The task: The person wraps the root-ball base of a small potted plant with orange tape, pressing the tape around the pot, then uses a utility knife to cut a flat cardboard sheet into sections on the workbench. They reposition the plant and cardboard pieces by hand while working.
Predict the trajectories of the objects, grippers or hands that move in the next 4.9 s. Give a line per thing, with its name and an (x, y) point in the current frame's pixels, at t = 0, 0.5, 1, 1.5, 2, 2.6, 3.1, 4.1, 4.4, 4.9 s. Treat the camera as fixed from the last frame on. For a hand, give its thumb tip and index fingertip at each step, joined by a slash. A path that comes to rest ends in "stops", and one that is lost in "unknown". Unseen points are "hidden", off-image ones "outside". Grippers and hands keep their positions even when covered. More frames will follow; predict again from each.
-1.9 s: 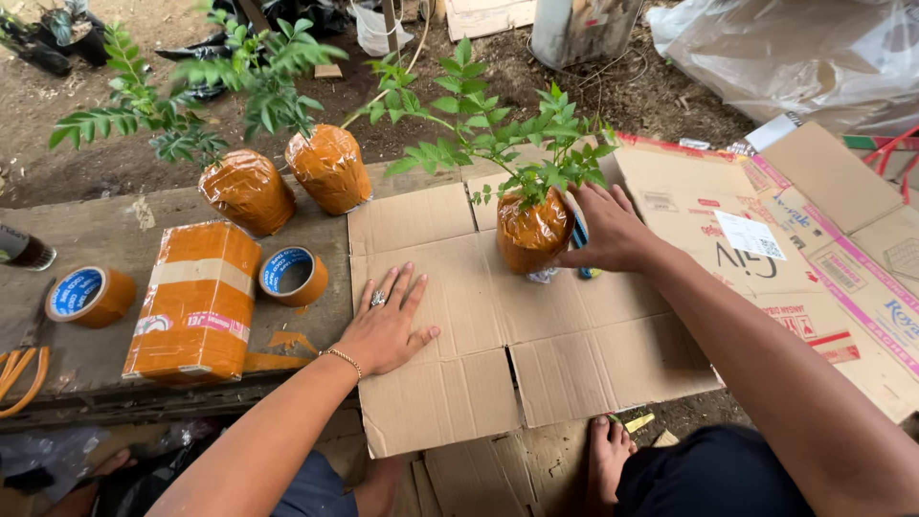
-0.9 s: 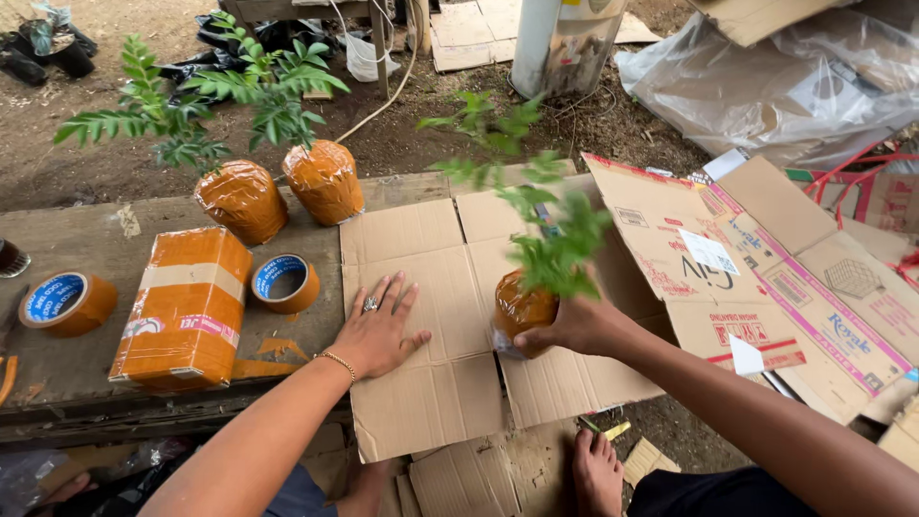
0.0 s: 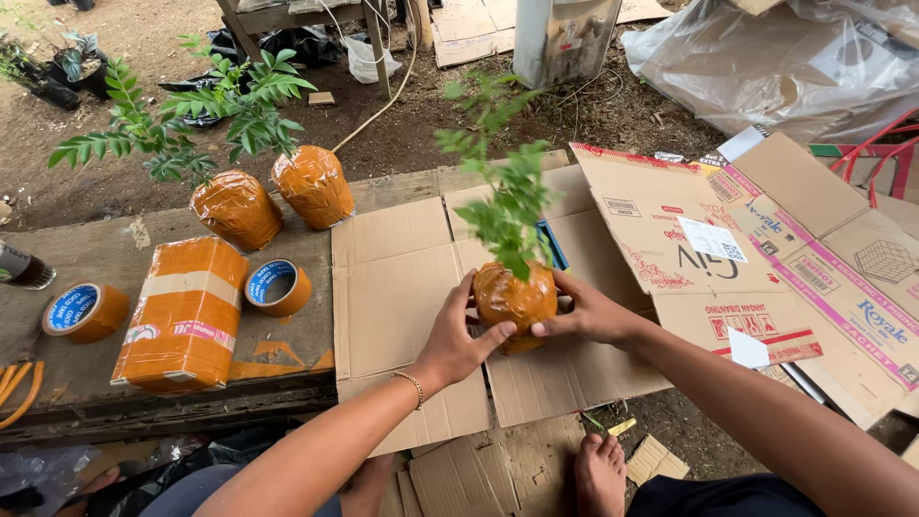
left hand: (513, 328)/(475, 270) (498, 298)/(495, 300) (486, 291)/(480, 311) (487, 292)/(485, 299) (486, 273)/(486, 293) (492, 274)/(489, 292) stops
right hand: (537, 330)/(529, 274) (531, 288)/(531, 297) (525, 287)/(535, 300) (529, 284)/(530, 292) (534, 284)/(545, 274) (544, 279)/(542, 277) (548, 281)/(546, 279) (548, 283)/(547, 282) (549, 284)/(547, 283) (544, 289)/(546, 274)

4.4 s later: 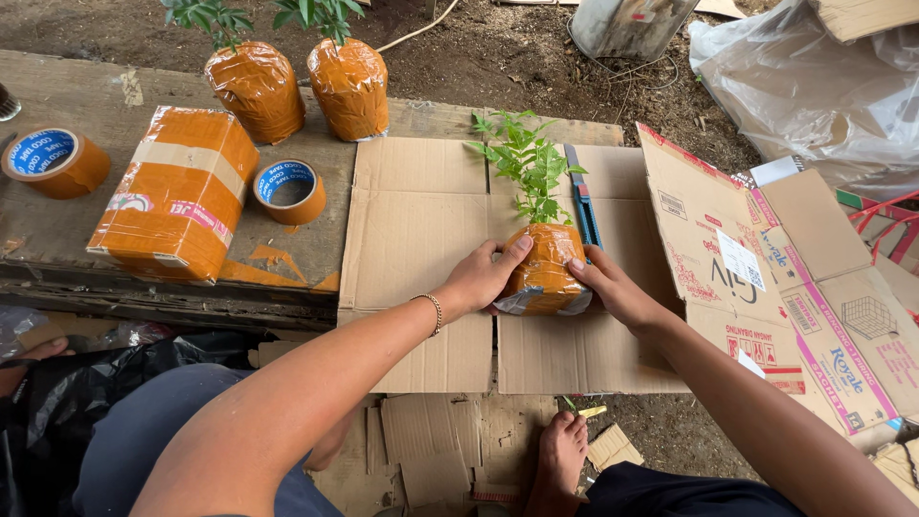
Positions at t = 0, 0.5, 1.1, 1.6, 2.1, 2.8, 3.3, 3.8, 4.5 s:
small light-green plant with orange-taped base: (543, 266) (544, 266) (545, 265) (546, 263) (545, 265) (544, 269) (575, 264) (568, 253) (564, 241)
plain flat cardboard sheet: (501, 261) (501, 261) (501, 261) (501, 261) (501, 261) (501, 261) (501, 261) (501, 261) (542, 229)
left hand: (529, 241)/(510, 260) (529, 242)/(508, 258) (529, 242)/(506, 255) (531, 240)/(510, 255) (531, 242)/(508, 256) (497, 268)/(485, 216) (525, 260)/(516, 212) (390, 124)/(399, 92) (415, 164)/(425, 136)
right hand: (574, 262)/(565, 259) (570, 266)/(567, 249) (564, 259)/(565, 253) (567, 258)/(567, 250) (566, 258)/(565, 251) (568, 263)/(560, 261) (600, 258)/(589, 254) (590, 250)/(581, 247) (585, 232)/(575, 231)

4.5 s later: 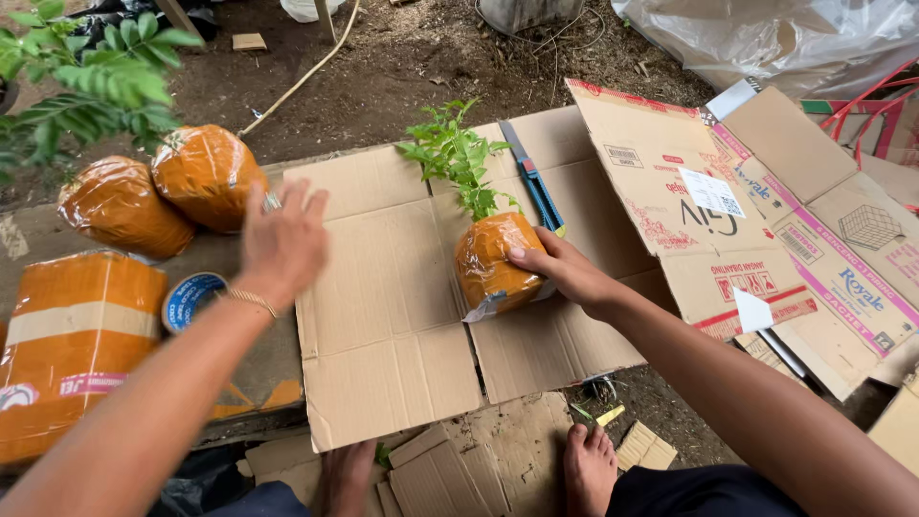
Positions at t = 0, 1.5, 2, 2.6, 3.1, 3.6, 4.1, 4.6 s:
small light-green plant with orange-taped base: (500, 260) (499, 249) (503, 263) (502, 260) (506, 265) (511, 303) (514, 309) (512, 312)
plain flat cardboard sheet: (462, 266) (459, 262) (459, 264) (452, 245) stops
left hand: (321, 225)/(323, 191) (432, 301)/(407, 246) (432, 302)/(408, 246) (429, 284)/(404, 230) stops
right hand: (514, 249)/(511, 242) (520, 235)/(511, 232) (520, 255)/(520, 245) (524, 246)/(513, 239) (525, 256)/(520, 250) (531, 300)/(525, 283) (535, 309)/(531, 288) (535, 311)/(528, 287)

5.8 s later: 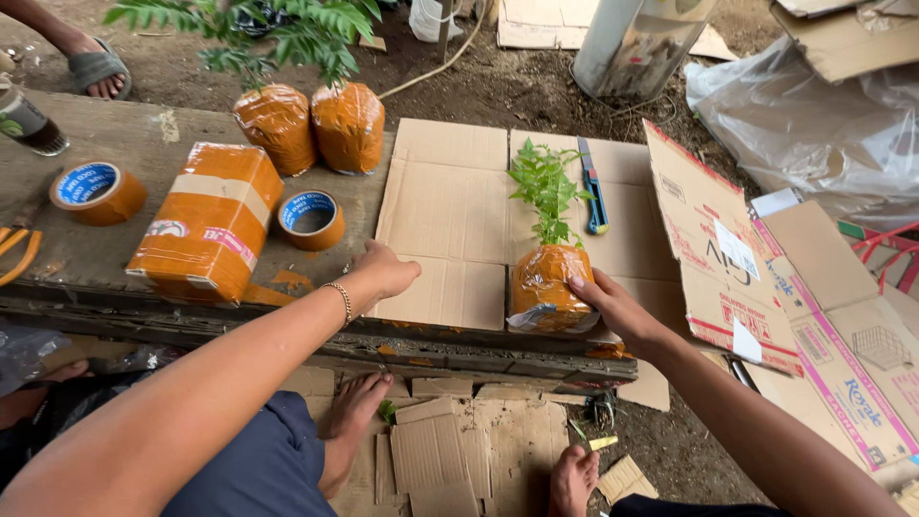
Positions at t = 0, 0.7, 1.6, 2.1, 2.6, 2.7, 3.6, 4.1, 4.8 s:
plain flat cardboard sheet: (508, 230) (536, 221) (551, 226) stops
left hand: (414, 271)/(368, 248) (469, 201)/(496, 215) (540, 297)/(515, 243) (537, 302)/(532, 270) (548, 300)/(535, 268) (548, 301)/(537, 269) (549, 300)/(532, 266) (543, 301)/(531, 277) (547, 299)/(536, 270)
right hand: (576, 277)/(567, 275) (572, 278)/(563, 277) (573, 279)/(577, 247) (558, 288)/(577, 252) (634, 261)/(576, 250) (641, 258)/(580, 246) (575, 272)/(569, 247) stops

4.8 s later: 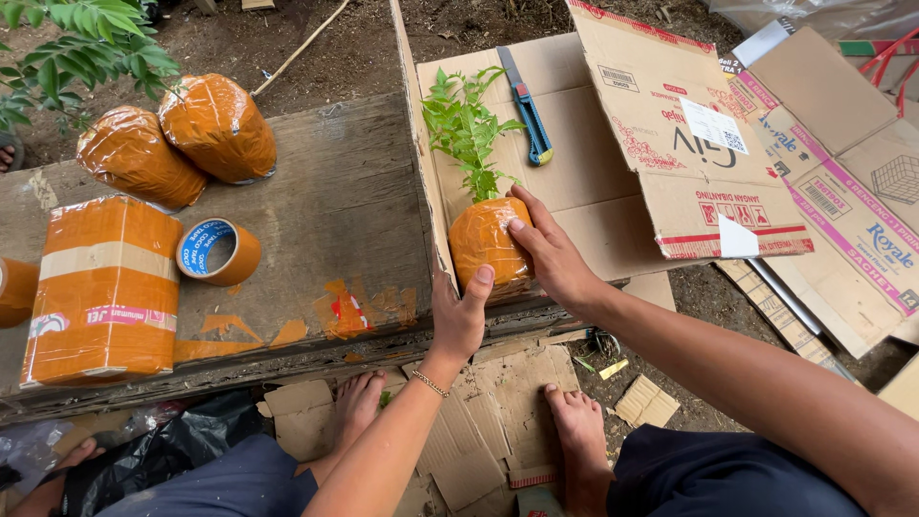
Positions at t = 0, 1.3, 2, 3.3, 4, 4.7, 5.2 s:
right hand: (516, 221)/(509, 190) (518, 219)/(509, 190) (489, 253)/(506, 192) (495, 252)/(513, 194) (508, 219)/(507, 190) (536, 196)/(518, 188) (527, 151)/(541, 137)

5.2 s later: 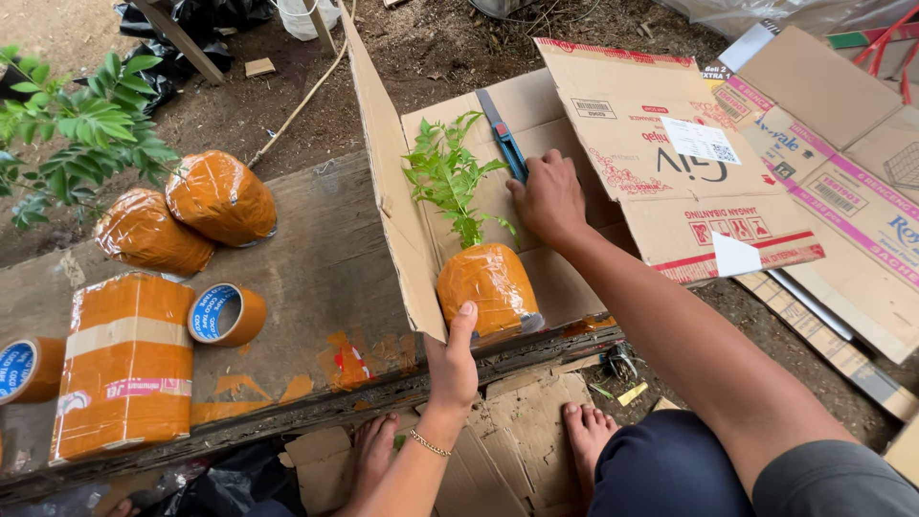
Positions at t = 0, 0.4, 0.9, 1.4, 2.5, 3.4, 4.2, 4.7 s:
small light-green plant with orange-taped base: (485, 289) (484, 287) (478, 287) (469, 293) (464, 297) (468, 295) (476, 288) (485, 289)
blue utility knife: (504, 139) (548, 180) (600, 217) (535, 216) (500, 219) (534, 214) (614, 183) (558, 233)
left hand: (467, 306)/(458, 281) (464, 304)/(459, 281) (454, 303)/(439, 273) (444, 310)/(443, 285) (441, 309)/(452, 287) (443, 307)/(450, 285) (456, 305)/(438, 276) (464, 301)/(452, 274)
right hand: (514, 185)/(527, 169) (563, 210)/(573, 199) (582, 183)/(590, 168) (524, 233)/(530, 210) (502, 245)/(505, 249) (514, 233)/(520, 254) (567, 173)/(557, 182) (512, 247)/(518, 236)

